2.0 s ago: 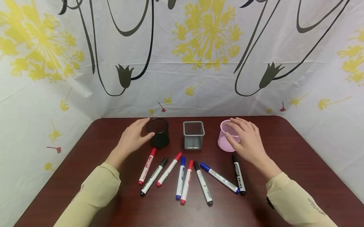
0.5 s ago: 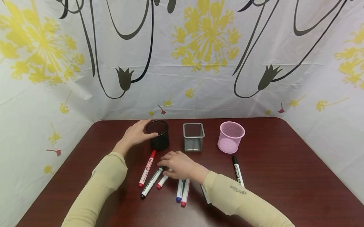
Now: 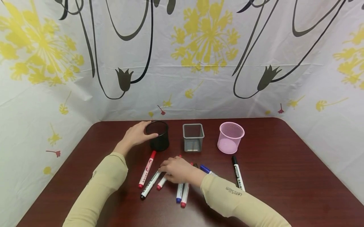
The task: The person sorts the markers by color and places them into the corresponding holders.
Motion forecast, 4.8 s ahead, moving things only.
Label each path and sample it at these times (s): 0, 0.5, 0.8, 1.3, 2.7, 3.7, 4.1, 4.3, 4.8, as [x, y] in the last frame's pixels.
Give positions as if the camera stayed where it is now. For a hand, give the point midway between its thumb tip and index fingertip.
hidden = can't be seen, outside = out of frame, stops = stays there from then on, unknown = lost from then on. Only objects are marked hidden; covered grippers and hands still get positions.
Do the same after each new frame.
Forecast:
white marker with black cap: [154, 180] [154, 180] [154, 180] [154, 179] [160, 183] [171, 142] [173, 126] [173, 123] [170, 115]
right hand: [165, 174] [163, 173] [162, 174] [161, 174] [168, 177] [175, 147] [176, 133] [175, 128] [173, 118]

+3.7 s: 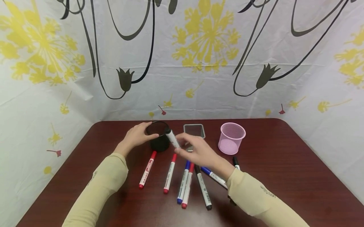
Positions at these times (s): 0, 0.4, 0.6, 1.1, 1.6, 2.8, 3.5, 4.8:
white marker with black cap: [174, 141] [176, 126] [176, 122] [173, 114] [170, 112] [161, 114] [159, 119] [159, 127]
right hand: [178, 147] [179, 132] [178, 127] [175, 118] [172, 115] [163, 115] [161, 119] [162, 126]

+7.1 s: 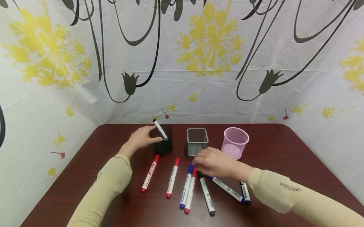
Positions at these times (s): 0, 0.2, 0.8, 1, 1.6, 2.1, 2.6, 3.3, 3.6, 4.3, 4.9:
white marker with black cap: [206, 192] [206, 192] [206, 192] [206, 192] [207, 193] [206, 190] [204, 185] [202, 179] [200, 175] [190, 170] [181, 162]
right hand: [199, 167] [203, 173] [212, 191] [211, 197] [212, 201] [209, 197] [207, 190] [204, 180] [202, 174] [192, 167] [184, 159]

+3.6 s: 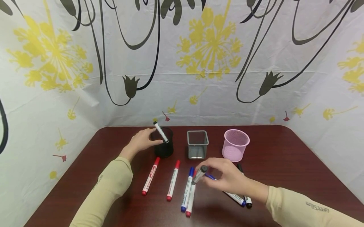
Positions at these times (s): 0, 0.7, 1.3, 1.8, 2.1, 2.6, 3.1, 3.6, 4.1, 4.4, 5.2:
white marker with black cap: [199, 175] [190, 170] [181, 162] [176, 155] [174, 148] [171, 138] [169, 132] [168, 128] [167, 121] [166, 119] [164, 118]
right hand: [202, 175] [192, 168] [184, 160] [179, 150] [176, 143] [173, 133] [170, 127] [168, 122] [168, 115] [167, 112] [165, 111]

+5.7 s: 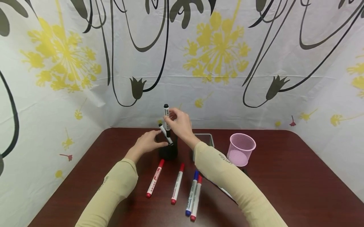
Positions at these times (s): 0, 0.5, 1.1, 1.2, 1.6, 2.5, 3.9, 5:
white marker with black cap: [167, 120] [167, 127] [167, 132] [167, 133] [168, 134] [170, 138] stops
right hand: [168, 114] [169, 120] [168, 128] [168, 130] [169, 132] [173, 130] [217, 162] [249, 184]

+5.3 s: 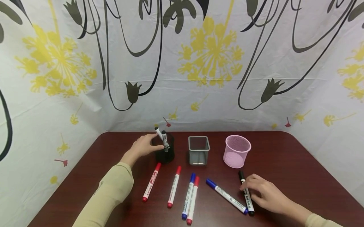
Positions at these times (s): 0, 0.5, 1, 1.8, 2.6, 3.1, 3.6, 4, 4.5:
white marker with black cap: [246, 193] [246, 193] [245, 193] [246, 184] [229, 170] [208, 161] [193, 146] [182, 133] [174, 121]
right hand: [250, 191] [248, 198] [248, 201] [249, 185] [231, 169] [211, 160] [196, 144] [186, 129] [179, 116]

